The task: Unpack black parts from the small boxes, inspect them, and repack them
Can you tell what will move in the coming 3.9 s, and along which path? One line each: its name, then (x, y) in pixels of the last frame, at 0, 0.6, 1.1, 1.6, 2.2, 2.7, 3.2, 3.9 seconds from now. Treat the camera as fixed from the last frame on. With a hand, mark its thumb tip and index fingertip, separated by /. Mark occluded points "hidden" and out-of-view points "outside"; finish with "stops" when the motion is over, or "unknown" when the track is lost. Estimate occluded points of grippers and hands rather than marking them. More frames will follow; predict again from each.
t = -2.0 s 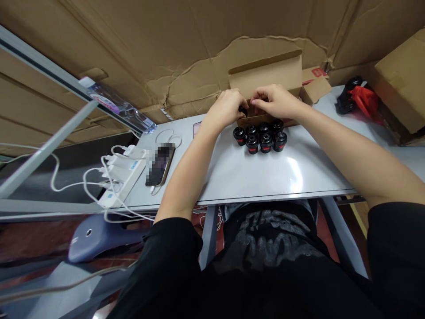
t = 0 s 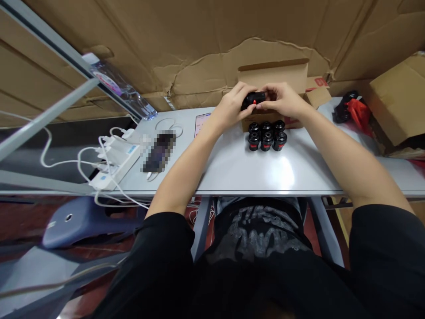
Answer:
black cylindrical part: (254, 98) (254, 98) (248, 101) (254, 101) (247, 93) (248, 102) (247, 106) (246, 112)
left hand: (252, 108)/(257, 92) (255, 106)/(257, 94) (251, 106)/(253, 93) (251, 106)/(260, 90) (253, 102)/(251, 79) (250, 112)/(253, 95) (249, 113)/(255, 104) (240, 106)/(248, 108)
right hand: (252, 110)/(256, 101) (254, 94)/(255, 90) (257, 85)/(262, 89) (253, 94)/(257, 97) (253, 98)/(256, 98) (252, 98)/(254, 94) (252, 104)/(256, 110) (257, 110)/(257, 118)

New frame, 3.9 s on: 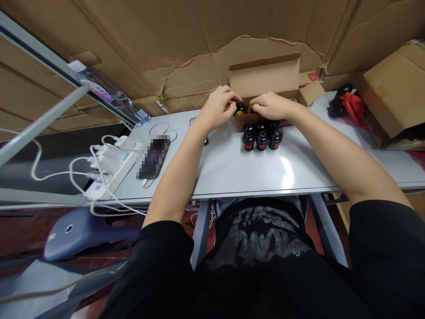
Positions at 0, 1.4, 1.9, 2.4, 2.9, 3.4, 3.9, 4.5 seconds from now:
black cylindrical part: (248, 141) (245, 88) (237, 92) (239, 95) (246, 99) (243, 99) (246, 97) (242, 95)
left hand: (233, 105)/(242, 106) (248, 96)/(243, 82) unknown
right hand: (251, 109)/(252, 116) (255, 97)/(249, 100) (255, 105)/(246, 95) (252, 105)/(245, 92) (248, 114)/(243, 99) (248, 113)/(243, 98) (245, 110)/(245, 100) unknown

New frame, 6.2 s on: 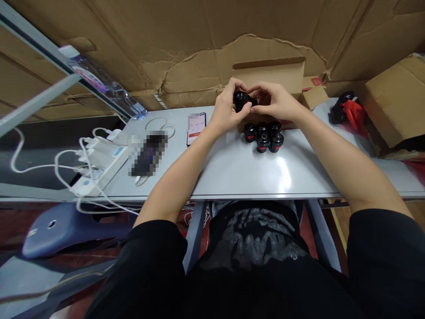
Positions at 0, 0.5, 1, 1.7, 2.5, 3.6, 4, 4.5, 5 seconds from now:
black cylindrical part: (244, 99) (253, 97) (251, 108) hidden hidden hidden hidden hidden hidden
black cylindrical part: (250, 133) (250, 133) (250, 133) (251, 134) hidden (246, 96) (250, 97) (249, 97) (243, 94)
left hand: (253, 105)/(245, 91) (247, 97)/(243, 85) (241, 90)/(235, 103) (252, 129)/(251, 123) unknown
right hand: (248, 113)/(243, 97) (247, 109)/(244, 94) (251, 118)/(250, 107) (255, 108)/(253, 110) (246, 100)/(252, 103) (246, 92)/(255, 100) (249, 94)/(255, 98) (249, 104)/(253, 92) (251, 83)/(257, 91)

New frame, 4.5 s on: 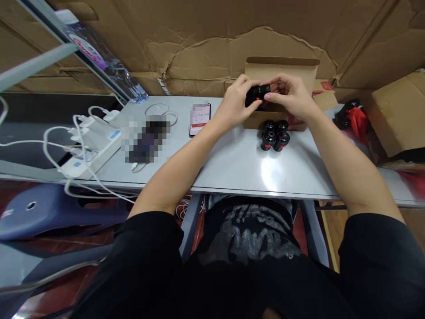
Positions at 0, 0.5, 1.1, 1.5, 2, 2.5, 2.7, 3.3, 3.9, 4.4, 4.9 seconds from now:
black cylindrical part: (259, 93) (252, 90) (257, 86) (258, 87) (263, 92) (258, 101) (256, 102) (255, 107) hidden hidden (262, 103)
black cylindrical part: (268, 140) (268, 140) (268, 140) (268, 140) (268, 140) (268, 140) (268, 140) (268, 140) (268, 140) (263, 111) (265, 82)
left hand: (263, 102)/(262, 86) (259, 101)/(254, 83) (266, 94)/(263, 75) (266, 98)/(265, 76) (267, 102)/(268, 85) (258, 103)/(257, 103) (259, 103)/(260, 106) (257, 105)/(256, 110) (271, 138)/(268, 129) (271, 118)/(271, 116) (276, 85)/(278, 82)
right hand: (259, 100)/(263, 88) (264, 79)/(268, 88) (266, 79)/(270, 85) (268, 85)/(268, 84) (266, 80)/(269, 88) (265, 93)/(267, 102) (267, 97)/(263, 103) (264, 103)/(260, 107) (267, 103)/(263, 107) (268, 94)/(273, 99) (276, 67)/(272, 91)

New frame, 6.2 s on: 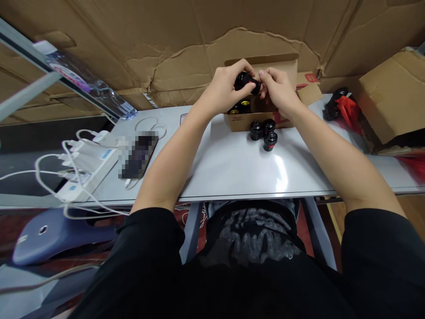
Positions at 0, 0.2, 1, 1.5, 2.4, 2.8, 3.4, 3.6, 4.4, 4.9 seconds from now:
black cylindrical part: (248, 83) (248, 81) (263, 98) (248, 95) (253, 103) (250, 104) (255, 105) stops
black cylindrical part: (256, 130) (256, 130) (256, 130) (256, 130) (256, 130) (256, 130) (254, 130) (246, 135) (254, 79) (256, 83)
left hand: (254, 86)/(257, 82) (257, 90)/(259, 83) (269, 106)/(271, 97) (256, 103)/(258, 96) (250, 111)/(255, 104) (250, 107)/(251, 105) (251, 139)/(255, 127) (248, 139)/(249, 134) (264, 79)/(254, 77) (261, 96)/(262, 81)
right hand: (249, 72)/(258, 83) (249, 72)/(257, 82) (257, 60)/(261, 78) (263, 43)/(268, 67) (257, 71)/(264, 81) (253, 73)/(263, 83) (254, 72)/(263, 85) (254, 77)/(262, 86) (256, 65)/(261, 82) (250, 66)/(263, 80)

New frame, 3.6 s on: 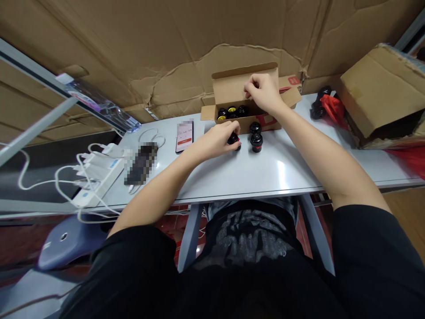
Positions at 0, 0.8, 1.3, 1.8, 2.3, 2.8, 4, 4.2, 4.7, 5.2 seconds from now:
black cylindrical part: (234, 139) (236, 88) (237, 91) (221, 89) (236, 96) (241, 95) (249, 101) (250, 100) (244, 98) (243, 97)
left hand: (237, 142)/(238, 138) (244, 87)/(237, 85) (245, 102)/(244, 89) (224, 106)/(222, 95) (240, 110)/(236, 105) (246, 110)/(237, 104) (256, 113)/(255, 102) (255, 112)/(255, 105) (250, 108)/(253, 98) (247, 109)/(249, 104)
right hand: (239, 85)/(247, 92) (235, 75)/(246, 89) (229, 77)/(246, 88) (222, 93)/(225, 75) (235, 105)/(238, 81) (241, 108)/(239, 86) (245, 106)/(245, 89) (254, 106)/(247, 88) (240, 106)/(245, 87) (246, 105)/(245, 88)

